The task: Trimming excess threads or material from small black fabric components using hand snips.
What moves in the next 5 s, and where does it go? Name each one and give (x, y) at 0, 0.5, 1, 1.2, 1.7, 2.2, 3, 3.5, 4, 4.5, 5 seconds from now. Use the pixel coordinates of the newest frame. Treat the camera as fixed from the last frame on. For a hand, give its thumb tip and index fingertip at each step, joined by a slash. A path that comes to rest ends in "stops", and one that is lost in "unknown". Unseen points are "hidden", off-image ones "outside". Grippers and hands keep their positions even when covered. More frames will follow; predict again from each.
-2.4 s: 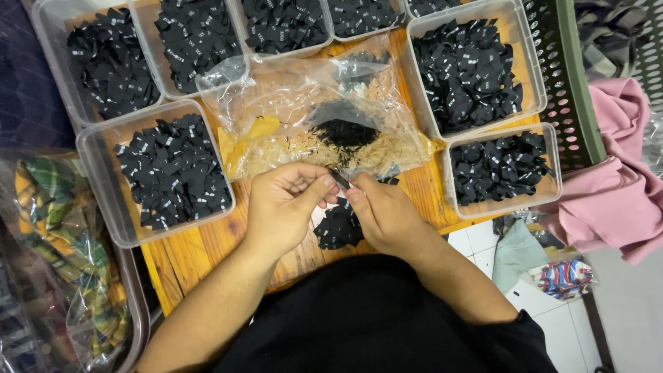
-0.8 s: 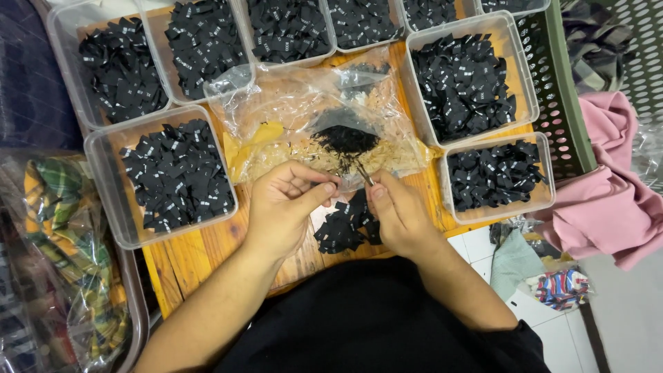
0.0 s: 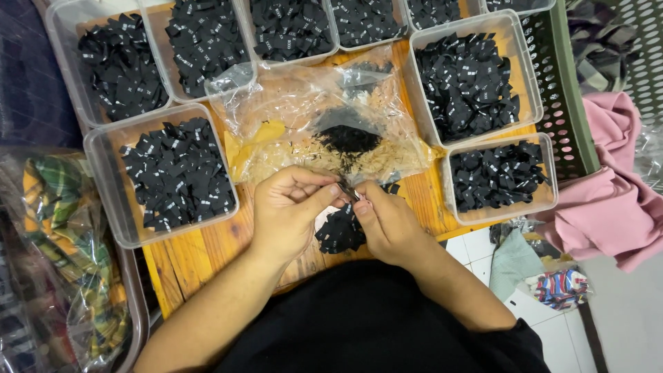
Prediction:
pink-handled thread snips: (353, 195) (354, 194) (353, 193) (353, 192) (350, 186) (382, 174) (389, 185) (396, 190) (399, 196) (394, 198) (374, 201)
small black fabric label: (342, 186) (343, 186) (344, 186) (344, 185) (341, 178) (325, 172) (274, 132) (233, 99) hidden hidden hidden
left hand: (337, 187)/(330, 179) (336, 186)/(318, 173) (337, 185)/(309, 173) (336, 184)/(307, 172) (333, 179)/(307, 170) (310, 172)/(303, 161) (169, 153)/(152, 145) (222, 100)/(210, 93) (347, 14)/(352, 11) (295, 35)/(308, 14) (192, 171)/(195, 159)
right hand: (361, 196)/(352, 203) (359, 197)/(353, 201) (362, 194)/(354, 206) (361, 194)/(355, 204) (359, 189)/(358, 202) (396, 175)/(380, 200) (401, 186)/(385, 206) (388, 198)/(389, 208) (383, 205)/(392, 206) (375, 206)/(389, 209) (356, 209)/(365, 211)

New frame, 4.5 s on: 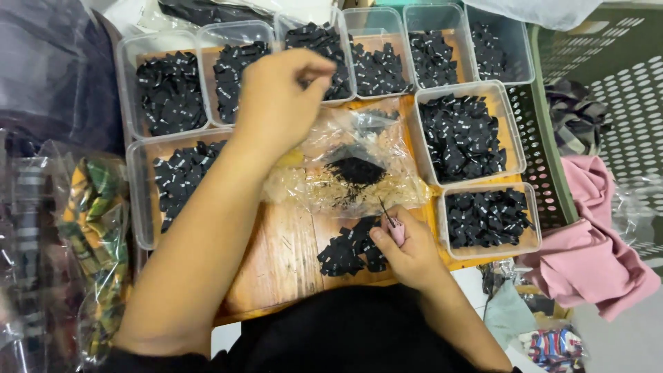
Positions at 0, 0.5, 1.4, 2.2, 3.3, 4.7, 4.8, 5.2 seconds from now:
pink-handled thread snips: (393, 225) (375, 227) (374, 226) (385, 224) (394, 219) (394, 222) (394, 225) (396, 227)
left hand: (325, 80)/(336, 66) (220, 181)/(225, 171) (226, 212)/(225, 211) (200, 166)/(200, 145) (134, 126)/(144, 108) (307, 109)/(324, 92) (336, 97)/(352, 90) (351, 103)/(353, 97)
right hand: (375, 231)/(387, 235) (358, 232)/(366, 235) (356, 231)/(365, 239) (366, 227)/(374, 238) (376, 226)/(383, 233) (376, 229)/(384, 230) stops

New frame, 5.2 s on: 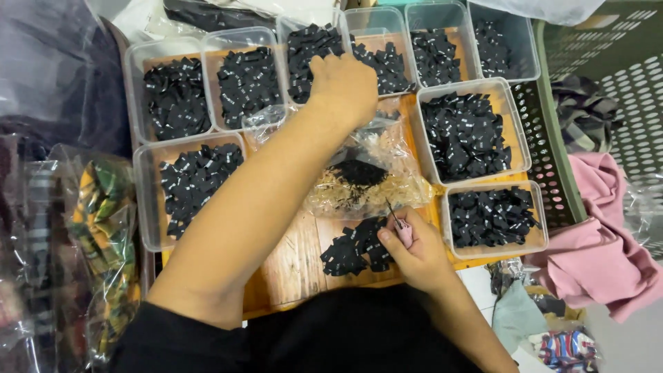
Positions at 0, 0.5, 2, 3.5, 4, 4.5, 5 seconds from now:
pink-handled thread snips: (400, 226) (400, 226) (403, 241) (409, 229) (415, 222) (383, 229) (379, 228)
small black fabric label: hidden hidden hidden hidden (381, 224) (371, 218) (368, 212)
left hand: (354, 101)/(357, 96) (368, 109)/(363, 108) (336, 263)/(342, 249) (366, 255)/(365, 232) (372, 224)/(377, 219) (363, 217)/(369, 216) (361, 207)/(365, 210)
right hand: (383, 232)/(391, 231) (383, 232)/(391, 232) (390, 250)/(392, 243) (384, 234)/(382, 234) (415, 220)/(390, 225) (388, 233)/(378, 244) (381, 229)/(373, 237)

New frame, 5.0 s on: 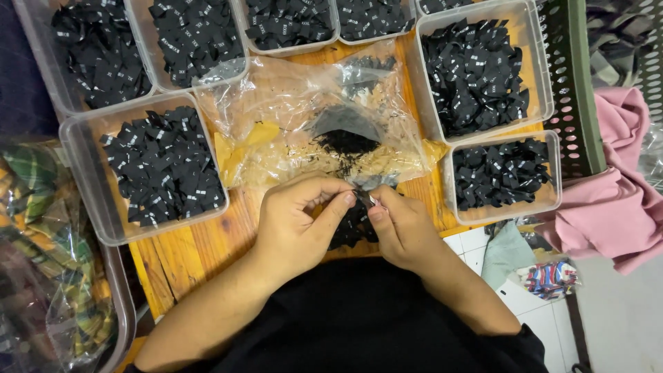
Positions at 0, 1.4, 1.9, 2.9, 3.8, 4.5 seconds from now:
pink-handled thread snips: (373, 202) (364, 192) (377, 181) (379, 184) (373, 185) (361, 190)
small black fabric label: (359, 194) (353, 182) (348, 178) (341, 173) (342, 172) (349, 182)
left hand: (350, 188)/(355, 191) (344, 177)/(352, 184) (339, 182)/(348, 173) (333, 174)/(332, 161) (333, 175)/(338, 164) (342, 183)/(345, 178)
right hand: (375, 204)/(367, 211) (371, 196)/(367, 210) (393, 181)/(382, 206) (394, 183)/(380, 209) (385, 188)/(371, 209) (368, 197)/(362, 203)

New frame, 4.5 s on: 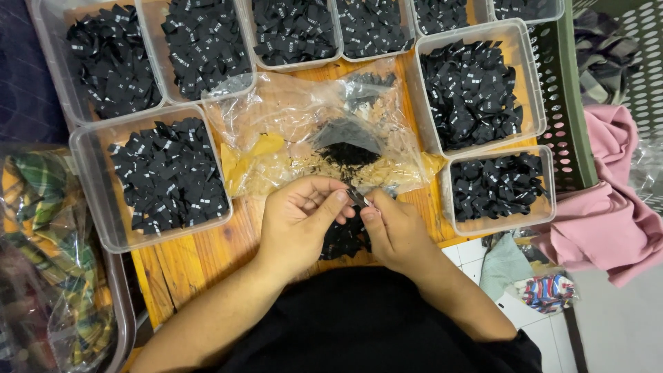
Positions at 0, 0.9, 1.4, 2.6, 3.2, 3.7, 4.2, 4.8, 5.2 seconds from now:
pink-handled thread snips: (362, 201) (359, 200) (358, 200) (390, 192) (391, 199) (395, 203) (394, 207) (393, 203) (382, 201)
small black fabric label: hidden hidden hidden hidden hidden hidden (315, 240) (338, 216) (359, 194)
left hand: (344, 193)/(347, 189) (343, 193)/(346, 189) (342, 192)/(345, 191) (337, 188)/(345, 176) (197, 194)/(189, 189) (320, 246)/(326, 238) (317, 248)/(313, 236) (330, 236)/(334, 230) (353, 200)/(360, 193)
right hand: (369, 207)/(363, 213) (366, 206)/(361, 215) (365, 204)/(363, 217) (404, 191)/(392, 217) (403, 201)/(392, 226) (406, 207)/(392, 227) (406, 208)/(390, 227) (405, 204)/(389, 224) (393, 205)/(381, 224)

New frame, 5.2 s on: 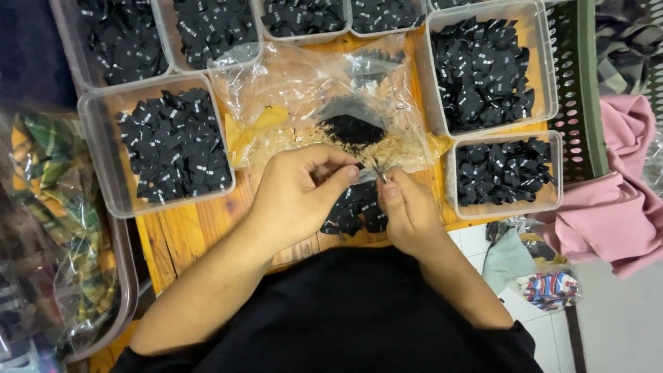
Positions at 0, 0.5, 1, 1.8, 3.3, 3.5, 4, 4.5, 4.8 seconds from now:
pink-handled thread snips: (382, 176) (371, 178) (368, 175) (367, 177) (379, 162) (382, 162) (384, 161) (378, 166) (369, 170)
small black fabric label: (358, 166) (362, 168) (359, 168) (360, 169) (351, 154) (352, 154) (350, 154) (353, 158) (355, 159)
left hand: (352, 171)/(359, 165) (356, 167)/(360, 165) (351, 168)/(356, 167) (350, 167)/(356, 170) (342, 159)/(352, 146) (346, 156)/(352, 144) (345, 159)/(347, 141) (350, 161)/(352, 150) (349, 160)/(349, 148)
right hand: (393, 180)/(380, 200) (381, 181)/(369, 189) (377, 178)/(366, 187) (377, 179)/(367, 194) (392, 163)/(382, 187) (396, 162)/(382, 188) (398, 161)/(385, 191) (391, 166)/(378, 192) (381, 174)/(368, 190)

